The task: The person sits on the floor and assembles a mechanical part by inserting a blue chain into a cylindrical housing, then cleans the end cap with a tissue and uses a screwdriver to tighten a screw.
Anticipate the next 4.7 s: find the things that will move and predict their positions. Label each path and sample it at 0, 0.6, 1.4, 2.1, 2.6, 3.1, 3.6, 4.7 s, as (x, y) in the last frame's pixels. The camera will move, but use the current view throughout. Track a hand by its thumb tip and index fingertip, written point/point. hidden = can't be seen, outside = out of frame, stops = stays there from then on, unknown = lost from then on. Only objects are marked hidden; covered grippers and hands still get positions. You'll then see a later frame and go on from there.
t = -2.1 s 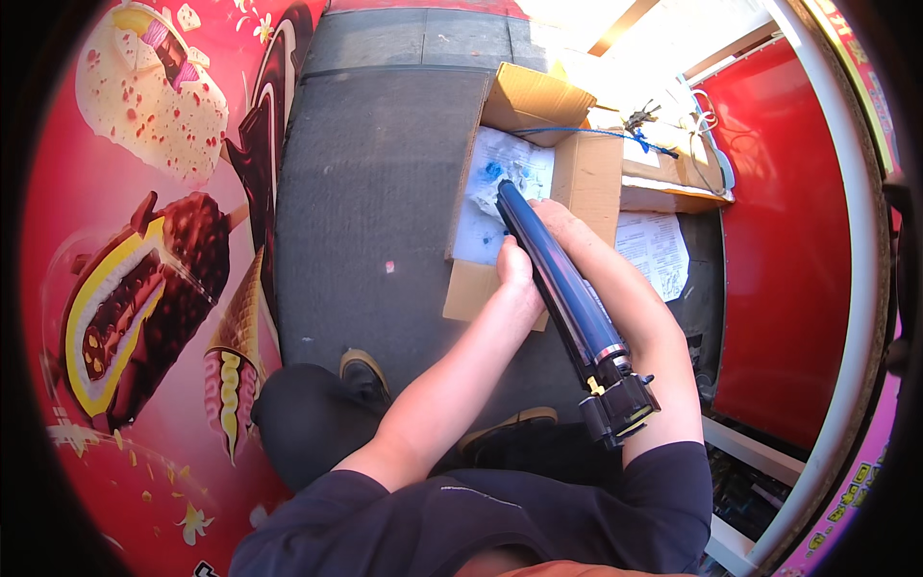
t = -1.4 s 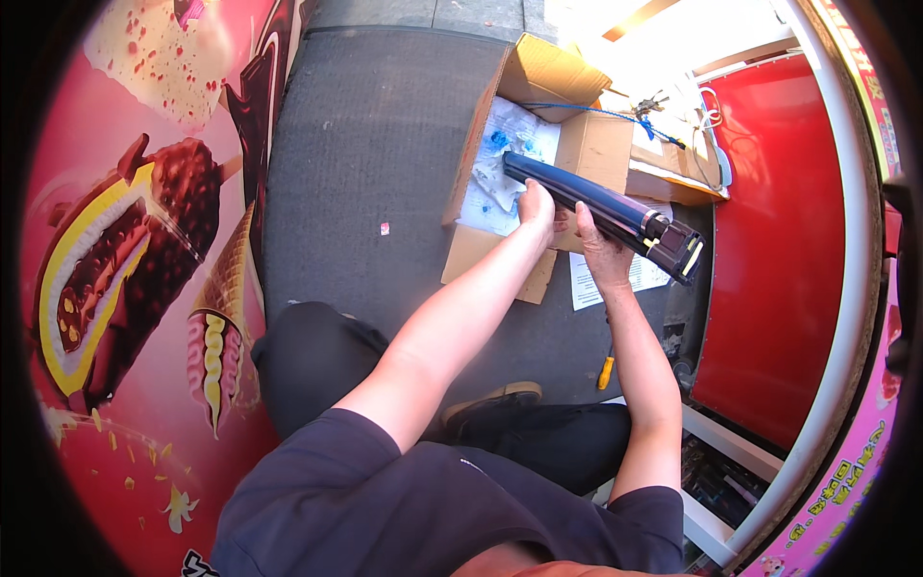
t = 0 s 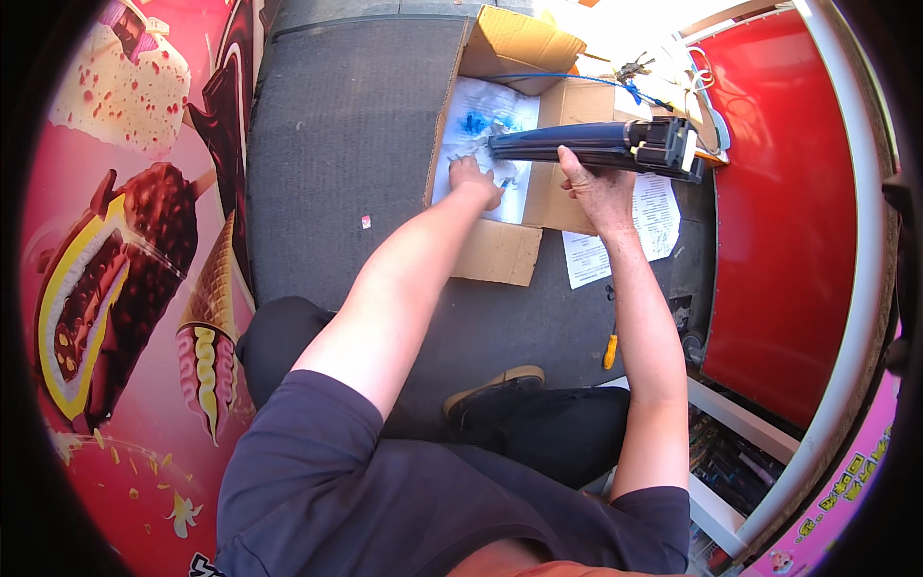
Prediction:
black and blue printer drum cartridge: (591, 144) (650, 135) (595, 146) (647, 115) (631, 114) (597, 112) (584, 128) (511, 207)
right hand: (559, 151)/(569, 148) (600, 141)/(608, 140) (551, 157)/(563, 159) (590, 128)/(602, 130) (575, 131)/(585, 131) (541, 136)/(555, 134) (534, 148)/(542, 154) (658, 122)/(659, 113)

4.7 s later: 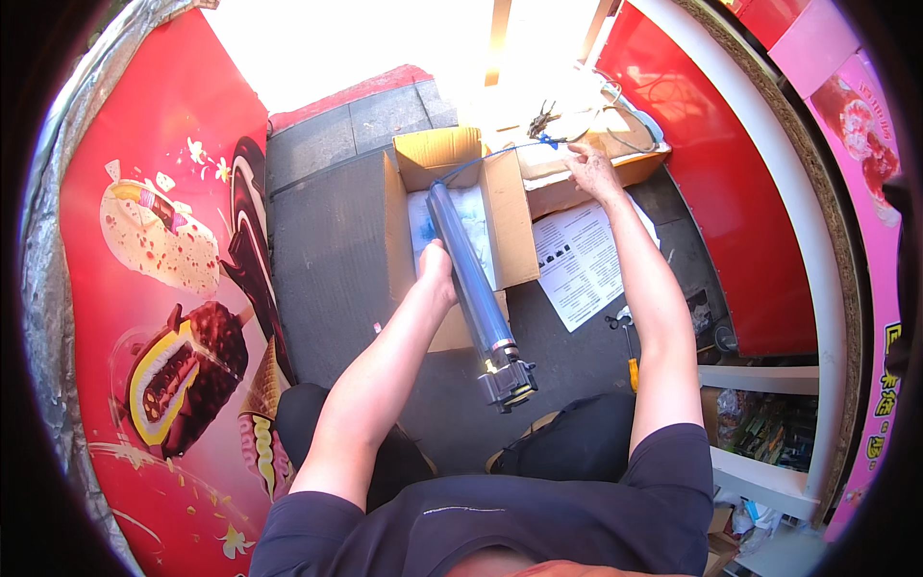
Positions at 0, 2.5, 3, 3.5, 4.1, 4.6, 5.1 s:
black and blue printer drum cartridge: (470, 281) (387, 238) stops
long blue spiral auger rod: (508, 149) hidden (462, 35) (457, 23) (458, 18) (471, 18) (487, 10)
left hand: (437, 240)/(469, 243) (380, 232)/(381, 227) (379, 230)/(380, 226) stops

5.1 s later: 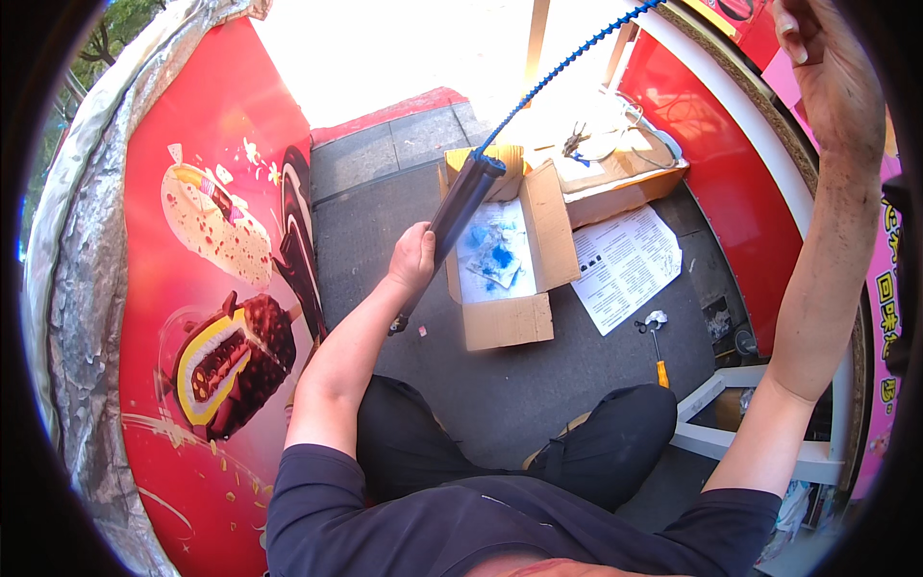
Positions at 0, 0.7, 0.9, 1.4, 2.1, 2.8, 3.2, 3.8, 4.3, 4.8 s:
black and blue printer drum cartridge: (441, 235) (437, 233) (441, 234) (442, 235) (451, 236) (478, 265) (493, 276) (494, 274) (500, 283) (501, 284)
long blue spiral auger rod: (577, 53) (610, 54) (601, 54) (600, 61) (537, 148) (590, 235) (611, 263) (612, 266) (621, 275) (624, 279)
left hand: (432, 232)/(432, 228) (425, 232)/(429, 225) (429, 236)/(431, 227) (428, 236)/(432, 228) (437, 239)/(439, 230) (472, 263)/(474, 251) (494, 273)/(490, 263) (494, 271)/(488, 258) (500, 280)/(494, 268) (505, 283)/(496, 270)

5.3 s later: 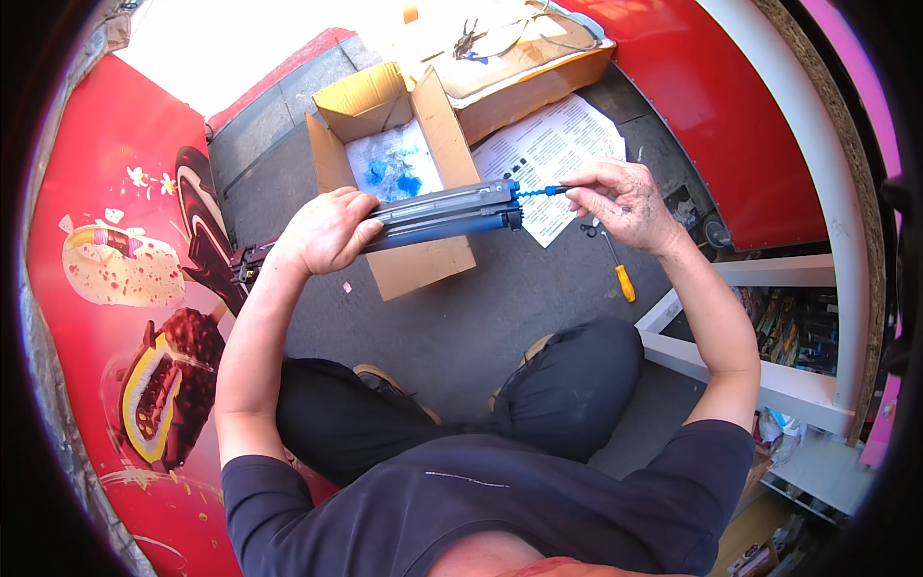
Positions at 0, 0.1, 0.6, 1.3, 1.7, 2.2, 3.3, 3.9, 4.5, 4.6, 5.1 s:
long blue spiral auger rod: (532, 192) (531, 192) (542, 182) (530, 195) (534, 203) (524, 191) (520, 168) (524, 170) (520, 167) (514, 161) (515, 160)
right hand: (576, 194)/(567, 186) (575, 193)/(568, 192) (584, 182)/(580, 179) (561, 191)/(556, 195) (548, 216)/(540, 200) (536, 200)/(526, 187) (524, 181)/(524, 183) (530, 178)/(528, 180) (524, 182)/(513, 170) (520, 175)/(508, 164) (514, 165)/(519, 176)

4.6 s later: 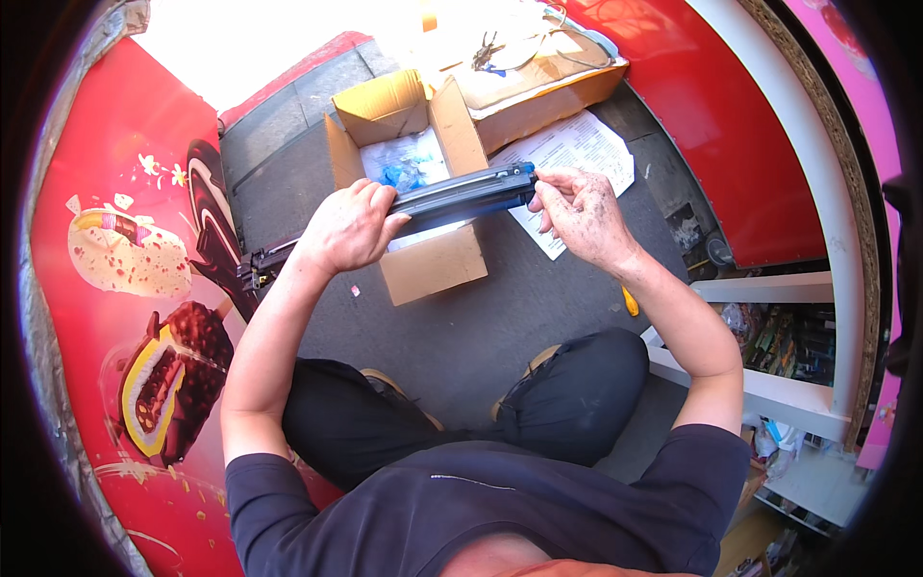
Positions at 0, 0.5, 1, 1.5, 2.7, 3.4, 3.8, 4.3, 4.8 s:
right hand: (541, 188)/(528, 177) (535, 178)/(538, 188) (542, 180)/(543, 187) (542, 183)/(545, 190) (540, 192)/(546, 186) (539, 184)/(547, 183) (554, 172)/(559, 164) (542, 171)/(538, 165) (564, 165)/(561, 162)

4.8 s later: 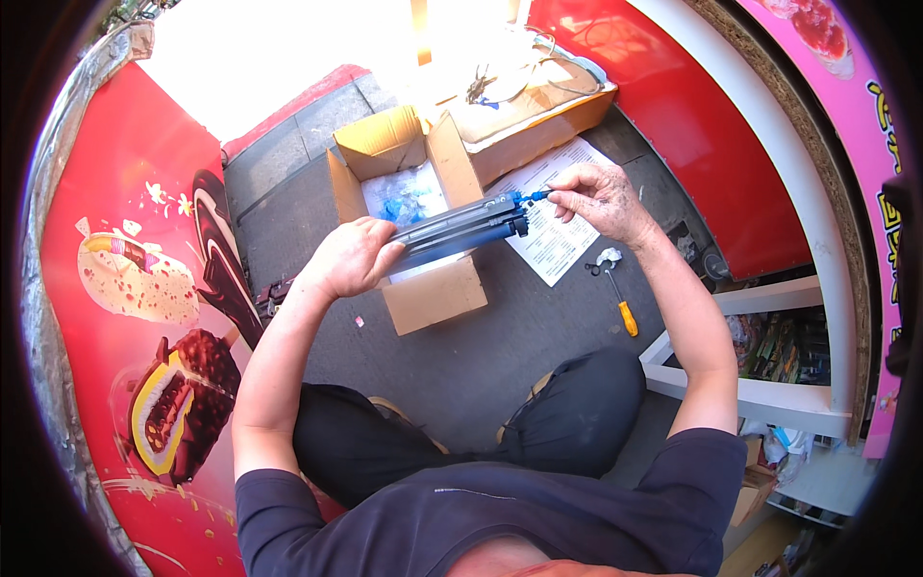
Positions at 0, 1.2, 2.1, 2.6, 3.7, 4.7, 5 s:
black and blue printer drum cartridge: (398, 250) (393, 247) (342, 240) (324, 250) (304, 255) (330, 223) (373, 239)
long blue spiral auger rod: (534, 196) (521, 208) (478, 170) (492, 137) (498, 64) (421, 142) (432, 142)
left hand: (394, 245)/(388, 238) (396, 246)/(385, 236) (351, 233)/(337, 232) (332, 236)/(321, 240) (309, 234)/(302, 245) (329, 206)/(320, 221) (371, 194)/(369, 221)
right hand: (556, 196)/(552, 193) (527, 209)/(529, 212) (521, 160)/(521, 161) (584, 115)/(586, 117) (610, 51)/(606, 50) (504, 142)/(505, 144) (497, 142)/(499, 144)

